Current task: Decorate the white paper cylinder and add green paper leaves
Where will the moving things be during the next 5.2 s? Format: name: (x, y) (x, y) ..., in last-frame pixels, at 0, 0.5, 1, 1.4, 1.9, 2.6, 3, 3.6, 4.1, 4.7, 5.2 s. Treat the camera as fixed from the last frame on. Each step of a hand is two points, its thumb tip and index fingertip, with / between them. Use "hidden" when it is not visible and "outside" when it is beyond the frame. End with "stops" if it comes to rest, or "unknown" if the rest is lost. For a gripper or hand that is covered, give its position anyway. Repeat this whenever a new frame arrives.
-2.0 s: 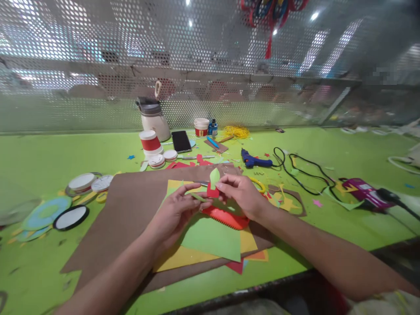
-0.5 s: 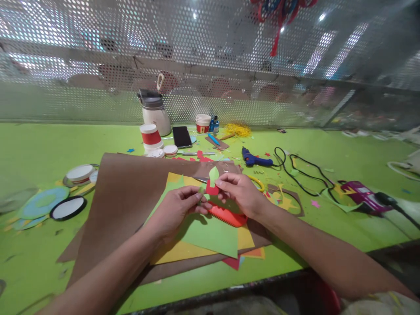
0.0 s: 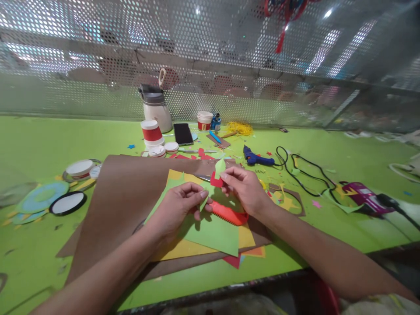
red paper cutout with green leaf: (218, 175) (213, 180) (207, 178) (211, 182) (208, 181) (213, 183) (213, 182) (211, 180) (212, 185) stops
green paper leaf: (204, 201) (206, 205) (203, 200) (204, 203) (201, 202) (214, 209) (214, 206) (212, 201) (213, 207) (206, 205) (203, 201)
left hand: (211, 194)/(206, 198) (214, 195)/(210, 190) (210, 191)/(205, 194) (215, 197)/(210, 200) (209, 193)/(207, 198) (216, 198)/(215, 207) (216, 200)/(218, 204) (216, 197)/(215, 204) (219, 197)/(212, 202) (215, 196)/(210, 196) (212, 193)/(206, 199)
right hand: (219, 175)/(221, 181) (218, 181)/(219, 186) (218, 195)/(209, 194) (214, 198)/(210, 200) (215, 198)/(214, 200) (216, 197)/(212, 201) (214, 197)/(212, 196) (212, 188)/(216, 191) (210, 197)/(217, 197) (212, 189)/(219, 196) (218, 178)/(220, 186)

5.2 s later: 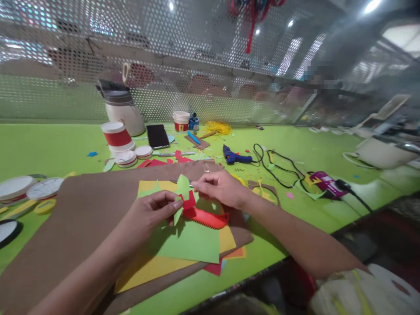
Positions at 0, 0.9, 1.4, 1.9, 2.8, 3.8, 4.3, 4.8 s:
red paper cutout with green leaf: (186, 193) (170, 186) (176, 191) (178, 192) stops
green paper leaf: (178, 213) (164, 204) (168, 210) stops
blue hot glue gun: (234, 157) (250, 139) (218, 185) (215, 187) (215, 187) stops
left hand: (187, 203)/(181, 209) (172, 193)/(167, 197) (176, 196)/(172, 201) stops
right hand: (194, 184)/(198, 193) (248, 144)/(241, 146) (223, 197)/(218, 198) (220, 197)/(219, 201) (220, 196)/(219, 199) (220, 194)/(225, 200) (221, 193)/(223, 198) (221, 193)/(222, 198)

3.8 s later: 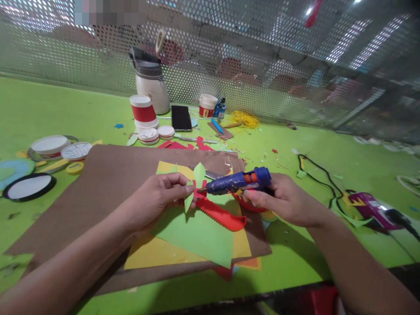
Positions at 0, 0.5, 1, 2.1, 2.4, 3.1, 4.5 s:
red paper cutout with green leaf: (199, 182) (199, 181) (200, 180) (196, 175) (196, 176) (197, 175) (192, 173)
green paper leaf: (188, 201) (188, 200) (188, 200) (185, 195) (187, 195) (190, 195) (197, 195)
blue hot glue gun: (242, 182) (244, 181) (245, 181) (257, 171) (261, 150) (253, 153) (256, 158)
right hand: (248, 194)/(250, 201) (248, 193)/(248, 198) (249, 193)/(247, 198) (262, 183)/(261, 194) (259, 157)/(258, 148) (256, 158)/(255, 148) (193, 202)/(202, 206)

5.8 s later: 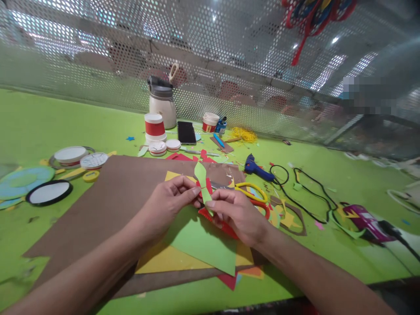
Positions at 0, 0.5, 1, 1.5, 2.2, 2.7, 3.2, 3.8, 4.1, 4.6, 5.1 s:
green paper leaf: (207, 199) (209, 204) (210, 204) (210, 204) (209, 205) (208, 206) (209, 207) (209, 208) (208, 208) (207, 207) (206, 206)
right hand: (205, 203)/(210, 210) (206, 196)/(213, 209) (207, 196)/(214, 209) (207, 197)/(211, 209) (205, 197)/(209, 209) (206, 198)/(209, 209) (209, 194)/(212, 204) (209, 195)/(211, 204) (208, 195)/(210, 203) (209, 192)/(209, 202) (203, 196)/(207, 201)

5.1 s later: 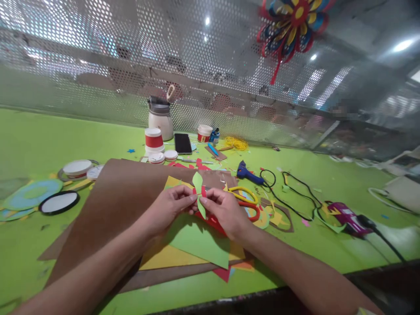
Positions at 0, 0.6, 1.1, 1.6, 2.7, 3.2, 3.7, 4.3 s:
red paper cutout with green leaf: (198, 186) (186, 176) (193, 185) (188, 193) (217, 190) (203, 215) (207, 211) (207, 211)
green paper leaf: (201, 207) (193, 197) (193, 203) (190, 202) (212, 201) (204, 233) stops
left hand: (201, 197)/(196, 201) (190, 185)/(186, 189) (192, 191)/(186, 192) (192, 192)/(186, 194) (152, 159)/(150, 163) (104, 129)/(108, 132) unknown
right hand: (198, 198)/(202, 203) (211, 202)/(225, 218) (193, 190)/(194, 196) (345, 185)/(346, 189) (218, 187)/(219, 189) (206, 213)/(200, 210) (208, 211)/(200, 209) (206, 214)/(199, 213)

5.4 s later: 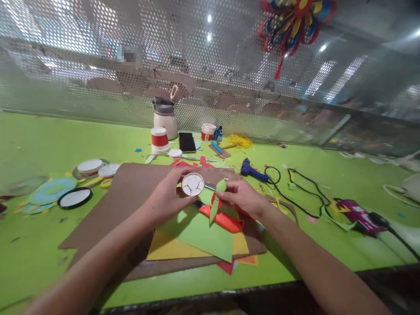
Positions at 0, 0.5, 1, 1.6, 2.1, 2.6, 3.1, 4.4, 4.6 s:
red paper cutout with green leaf: (219, 192) (203, 214) (209, 216) stops
short white paper cylinder with football pattern: (193, 184) (192, 185) (199, 191) (208, 188) (204, 191) (208, 191) (210, 195) (223, 180) (221, 182)
plain white paper cup base: (192, 189) (191, 190) (194, 190) (203, 188) (200, 192) (201, 191) (206, 192) (195, 181) (196, 185)
left hand: (198, 194)/(196, 172) (200, 200)/(196, 179) (201, 205)/(204, 184) (207, 207)/(205, 175) (210, 214)/(210, 184) (208, 208)/(207, 186) (206, 211)/(210, 188) (200, 195)/(193, 178) (201, 197)/(193, 180)
right hand: (216, 193)/(220, 197) (204, 204)/(208, 206) (210, 192)/(209, 184) (217, 192)/(205, 181) (220, 195)/(206, 184) (216, 193)/(205, 184) (204, 214)/(208, 187) (221, 188)/(221, 171) (219, 190)/(220, 173)

